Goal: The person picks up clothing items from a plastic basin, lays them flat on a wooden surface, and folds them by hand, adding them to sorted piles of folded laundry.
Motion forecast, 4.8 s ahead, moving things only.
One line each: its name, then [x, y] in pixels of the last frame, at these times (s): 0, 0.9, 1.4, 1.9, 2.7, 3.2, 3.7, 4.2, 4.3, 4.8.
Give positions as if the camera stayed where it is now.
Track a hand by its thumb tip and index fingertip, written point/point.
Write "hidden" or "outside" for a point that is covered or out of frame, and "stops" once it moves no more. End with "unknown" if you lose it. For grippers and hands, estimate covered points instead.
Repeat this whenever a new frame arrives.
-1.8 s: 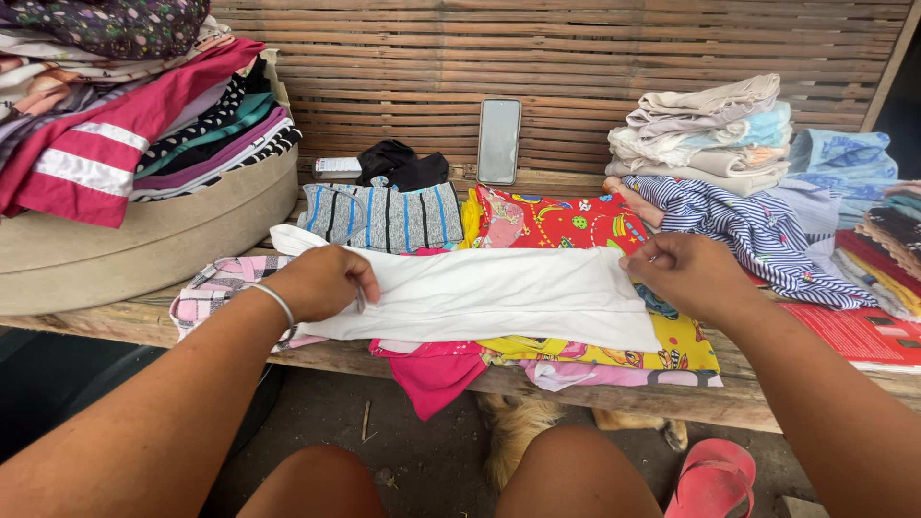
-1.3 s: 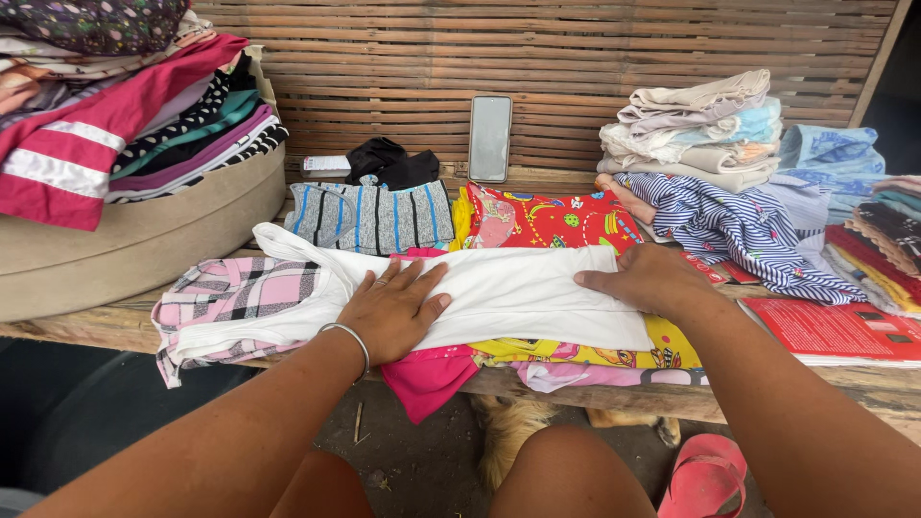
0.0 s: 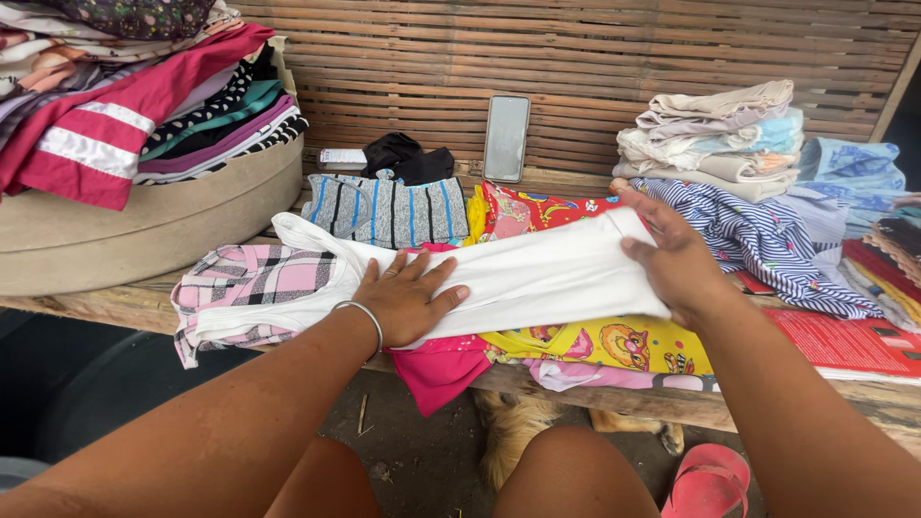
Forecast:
plain white tank top: [482, 285] [458, 286] [374, 269] [286, 296] [223, 270] [252, 225] [405, 243] [397, 215] [406, 217] [435, 227]
yellow cartoon-print strappy top: [619, 342] [619, 342] [619, 342] [619, 342] [619, 342] [619, 342] [619, 342] [610, 313] stops
left hand: [464, 293]/[452, 259] [413, 253]/[381, 206] [370, 153]/[413, 196] [233, 237]/[266, 261] [319, 303]/[293, 245] [305, 226]/[308, 191] [404, 158]/[420, 158] [345, 85]/[369, 90] [348, 91]/[371, 94] [361, 108]/[382, 113]
right hand: [624, 245]/[620, 197] [619, 269]/[602, 247] [474, 150]/[457, 124] [322, 174]/[317, 156] [350, 217]/[344, 208] [420, 74]/[405, 77] [545, 168]/[533, 162] [663, 306]/[692, 314] [661, 304]/[691, 310] [657, 315]/[678, 284]

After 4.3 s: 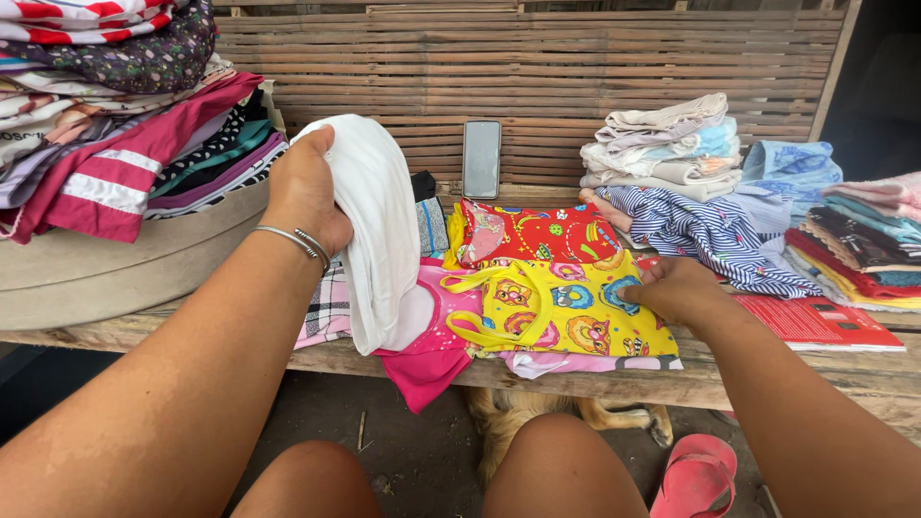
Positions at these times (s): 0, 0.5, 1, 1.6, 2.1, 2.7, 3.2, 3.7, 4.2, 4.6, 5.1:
plain white tank top: [374, 223] [387, 229] [379, 216] [452, 315] stops
yellow cartoon-print strappy top: [571, 308] [564, 309] [575, 281] [733, 183] [512, 236] [523, 290] [565, 293] [544, 297] [580, 301] stops
left hand: [328, 128]/[348, 130] [340, 142]/[358, 145] [329, 126]/[348, 125] [524, 180]/[511, 200] [393, 230]/[439, 263] [461, 296]/[429, 268] [487, 289]/[467, 242] [496, 314]/[493, 282] [446, 279]/[450, 260] [440, 301]/[442, 282] [436, 302]/[440, 284]
right hand: [619, 297]/[646, 301] [615, 307]/[633, 279] [601, 234]/[595, 232] [749, 116]/[759, 119] [582, 206]/[569, 215] [564, 280]/[589, 287] [612, 262]/[614, 259] [542, 277]/[558, 246] [463, 276]/[490, 244] [456, 291]/[477, 255] [456, 295]/[477, 258]

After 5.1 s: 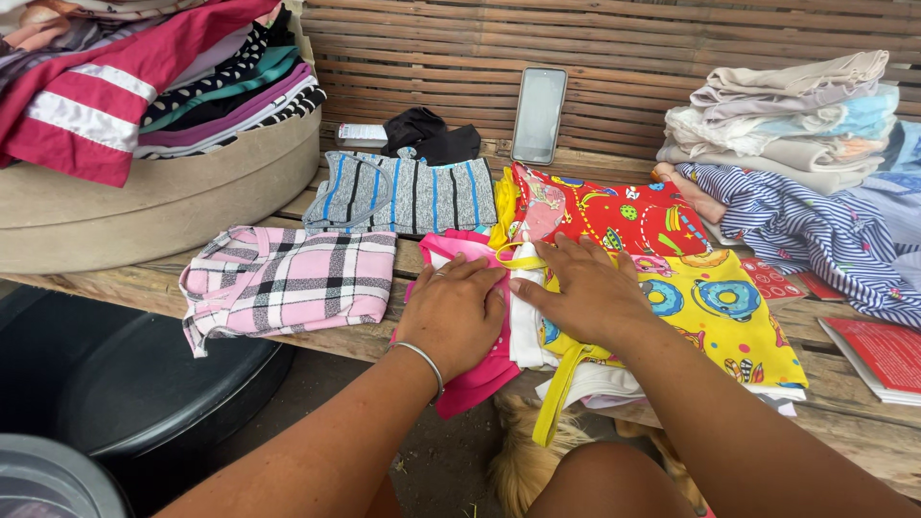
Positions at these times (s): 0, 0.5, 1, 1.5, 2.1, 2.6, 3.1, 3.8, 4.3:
white motorcycle-print T-shirt: hidden hidden outside outside outside outside outside outside [11, 428]
left hand: [493, 296]/[497, 272] [474, 278]/[476, 260] outside outside outside outside outside outside outside
right hand: [516, 287]/[542, 242] [493, 288]/[523, 241] [60, 470]/[33, 389] outside outside outside outside outside [136, 78]/[124, 37]

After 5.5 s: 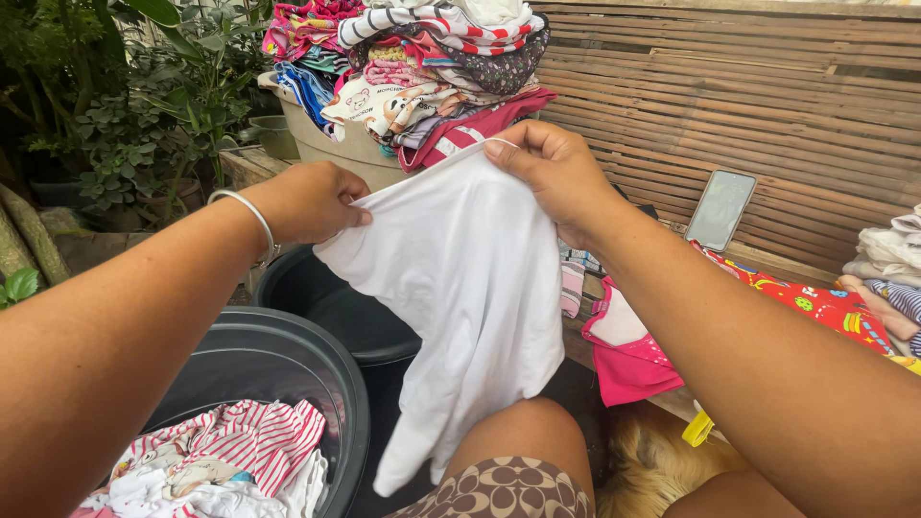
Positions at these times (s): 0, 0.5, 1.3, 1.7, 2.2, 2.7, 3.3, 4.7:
white motorcycle-print T-shirt: [468, 288] [426, 324] [418, 345] [405, 329] [416, 343] [427, 320] [394, 268] [366, 260]
left hand: [368, 219]/[367, 209] [353, 168]/[372, 158] [456, 191]/[459, 178] [437, 203]/[429, 177] [425, 199]/[433, 211] [463, 162]/[464, 180] [250, 226]/[265, 223] [162, 149]/[172, 158]
right hand: [492, 149]/[489, 152] [438, 226]/[439, 231] [453, 180]/[441, 187] [450, 220]/[460, 205] [456, 216]/[438, 206] [472, 210]/[480, 198] [558, 176]/[545, 125] [566, 181]/[567, 190]

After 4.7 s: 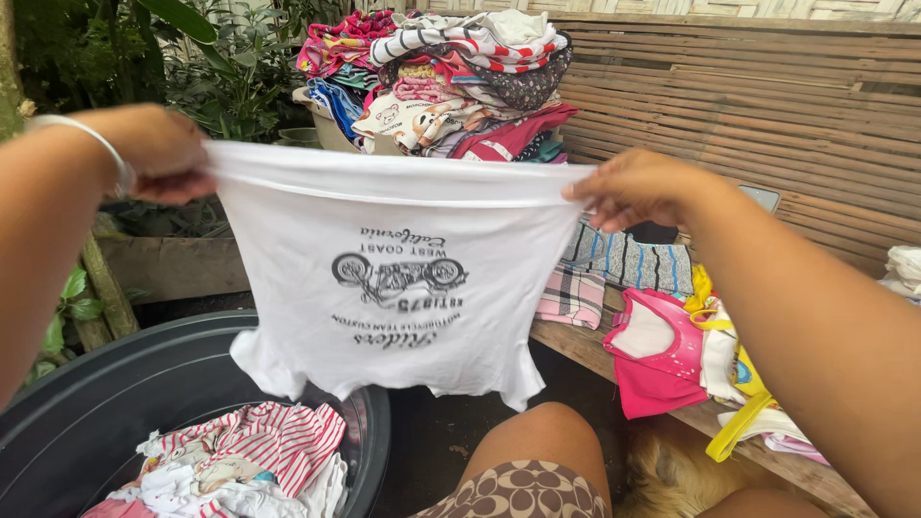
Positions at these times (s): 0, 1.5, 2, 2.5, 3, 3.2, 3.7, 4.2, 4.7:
white motorcycle-print T-shirt: [396, 266] [453, 288] [434, 309] [433, 288] [434, 287] [461, 280] [566, 273] [698, 212] [763, 232]
left hand: [212, 163]/[220, 171] [360, 301]/[355, 281] [308, 283]/[299, 288] [218, 191]/[249, 193] [273, 185]/[278, 187] [295, 164]/[296, 162] [423, 79]/[417, 80] [580, 23]/[579, 30] [605, 147]/[599, 152]
right hand: [586, 193]/[587, 202] [487, 124]/[477, 123] [538, 155]/[534, 151] [580, 163]/[561, 156] [634, 172]/[592, 189] [647, 232]/[632, 205] [886, 216]/[860, 182] outside outside

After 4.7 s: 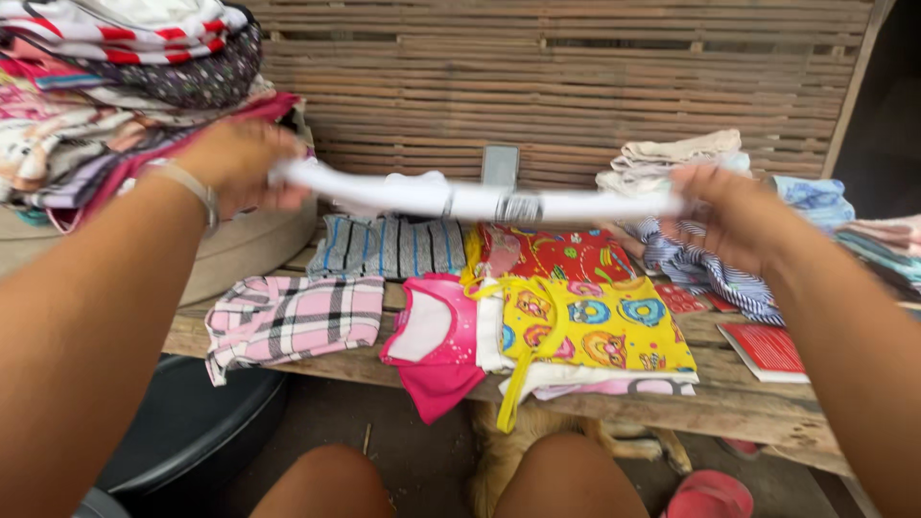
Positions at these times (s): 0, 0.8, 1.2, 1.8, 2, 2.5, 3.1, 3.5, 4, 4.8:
white motorcycle-print T-shirt: [468, 201] [467, 306] [461, 304] [463, 308] [468, 308] [461, 307] [459, 305] [466, 309] [461, 306] [458, 310]
left hand: [295, 146]/[295, 152] [306, 318]/[302, 313] [302, 342]/[299, 325] [330, 281]/[313, 295] [338, 289]/[312, 302] [314, 232]/[331, 240] [309, 211]/[338, 212] [321, 282]/[311, 284] [307, 309]/[298, 308] [310, 332]/[288, 331]
right hand: [685, 175]/[677, 176] [619, 333]/[633, 312] [590, 316]/[601, 303] [566, 323]/[573, 307] [568, 318]/[577, 312] [577, 307]/[584, 302] [590, 288]/[578, 252] [590, 309]/[585, 316] [597, 311]/[593, 323] [595, 317]/[614, 325]

